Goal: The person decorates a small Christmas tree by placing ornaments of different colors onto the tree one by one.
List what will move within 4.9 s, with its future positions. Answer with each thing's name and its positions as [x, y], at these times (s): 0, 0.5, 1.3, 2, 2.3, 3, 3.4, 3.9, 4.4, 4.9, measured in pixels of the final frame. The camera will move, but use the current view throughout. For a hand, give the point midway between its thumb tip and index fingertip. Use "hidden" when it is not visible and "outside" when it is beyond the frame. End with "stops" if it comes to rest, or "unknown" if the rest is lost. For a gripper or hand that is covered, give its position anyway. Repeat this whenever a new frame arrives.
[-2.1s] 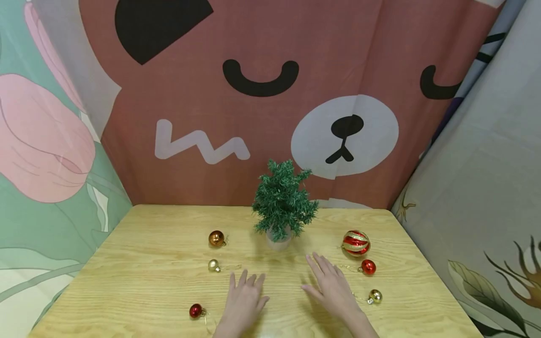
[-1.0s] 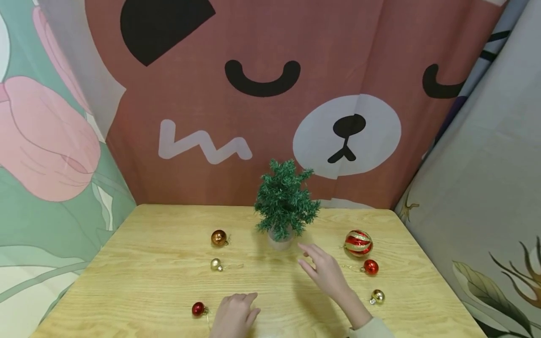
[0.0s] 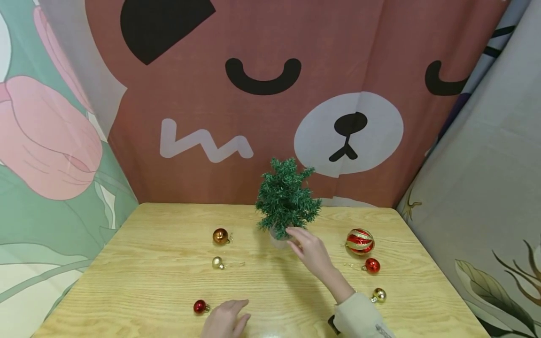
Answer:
small dark red ball ornament: [200, 307] [200, 307] [200, 307] [200, 307] [200, 307] [200, 307] [200, 306] [202, 303] [209, 289] [221, 278]
left hand: [251, 312] [237, 311] [205, 304] [195, 301] [198, 305] [199, 307] [201, 306] [202, 303] [209, 289] [223, 278]

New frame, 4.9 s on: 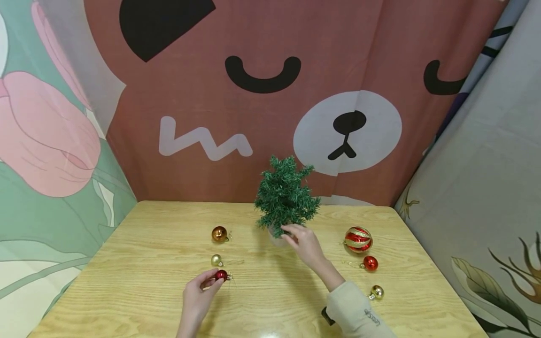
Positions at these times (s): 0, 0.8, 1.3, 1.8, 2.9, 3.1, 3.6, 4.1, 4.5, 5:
small dark red ball ornament: [221, 276] [241, 261] [250, 253] [261, 243] [267, 231] [269, 230] [269, 229] [268, 229] [266, 229] [264, 229]
left hand: [223, 275] [243, 260] [252, 252] [263, 243] [269, 230] [270, 229] [270, 228] [270, 228] stops

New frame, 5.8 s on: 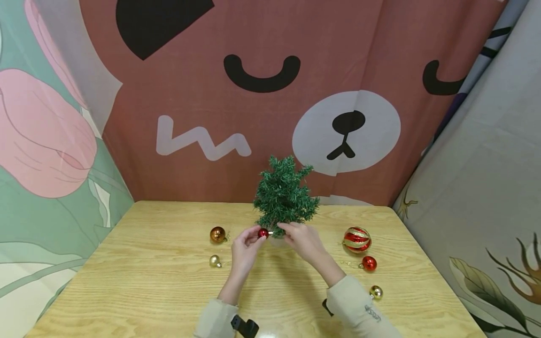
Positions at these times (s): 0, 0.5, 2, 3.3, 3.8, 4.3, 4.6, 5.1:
small dark red ball ornament: [263, 234] [265, 237] [273, 250] [280, 248] stops
left hand: [265, 232] [267, 236] [273, 251] [268, 261] [261, 260] [252, 261] [246, 261] [240, 259]
right hand: [282, 231] [284, 231] [283, 233] [277, 221] [272, 212] [269, 210] stops

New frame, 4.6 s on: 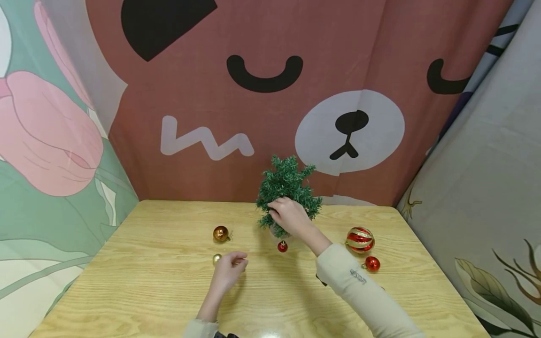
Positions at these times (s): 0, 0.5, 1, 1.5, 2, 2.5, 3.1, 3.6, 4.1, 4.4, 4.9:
left hand: [249, 260] [243, 258] [233, 256] [228, 254] [225, 254] [216, 255] [212, 260] [215, 260] [217, 259] stops

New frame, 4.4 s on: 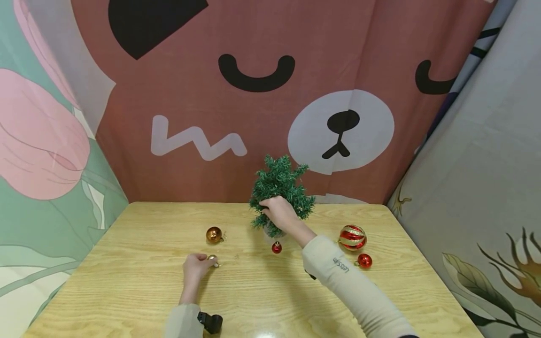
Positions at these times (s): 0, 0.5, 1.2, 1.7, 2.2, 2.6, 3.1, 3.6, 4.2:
small pale gold ball ornament: [212, 260] [213, 260] [213, 260] [216, 247] [223, 233] [232, 222] [238, 214] [243, 209] [244, 207]
left hand: [212, 260] [213, 260] [214, 260] [218, 247] [225, 233] [234, 222] [240, 213] [244, 209] [246, 207]

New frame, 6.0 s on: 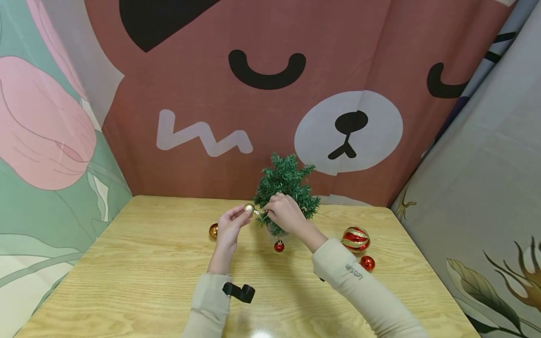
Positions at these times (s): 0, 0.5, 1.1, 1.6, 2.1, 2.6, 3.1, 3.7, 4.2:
small pale gold ball ornament: [249, 209] [250, 207] [250, 204] [249, 205] [250, 212] [251, 215] [251, 219] [258, 220] [258, 220]
left hand: [252, 209] [253, 208] [252, 203] [251, 202] [252, 211] [253, 213] [253, 217] [254, 224] [250, 231]
right hand: [268, 211] [268, 207] [268, 206] [268, 206] [268, 207] [267, 205] [266, 205] [268, 205] [266, 186]

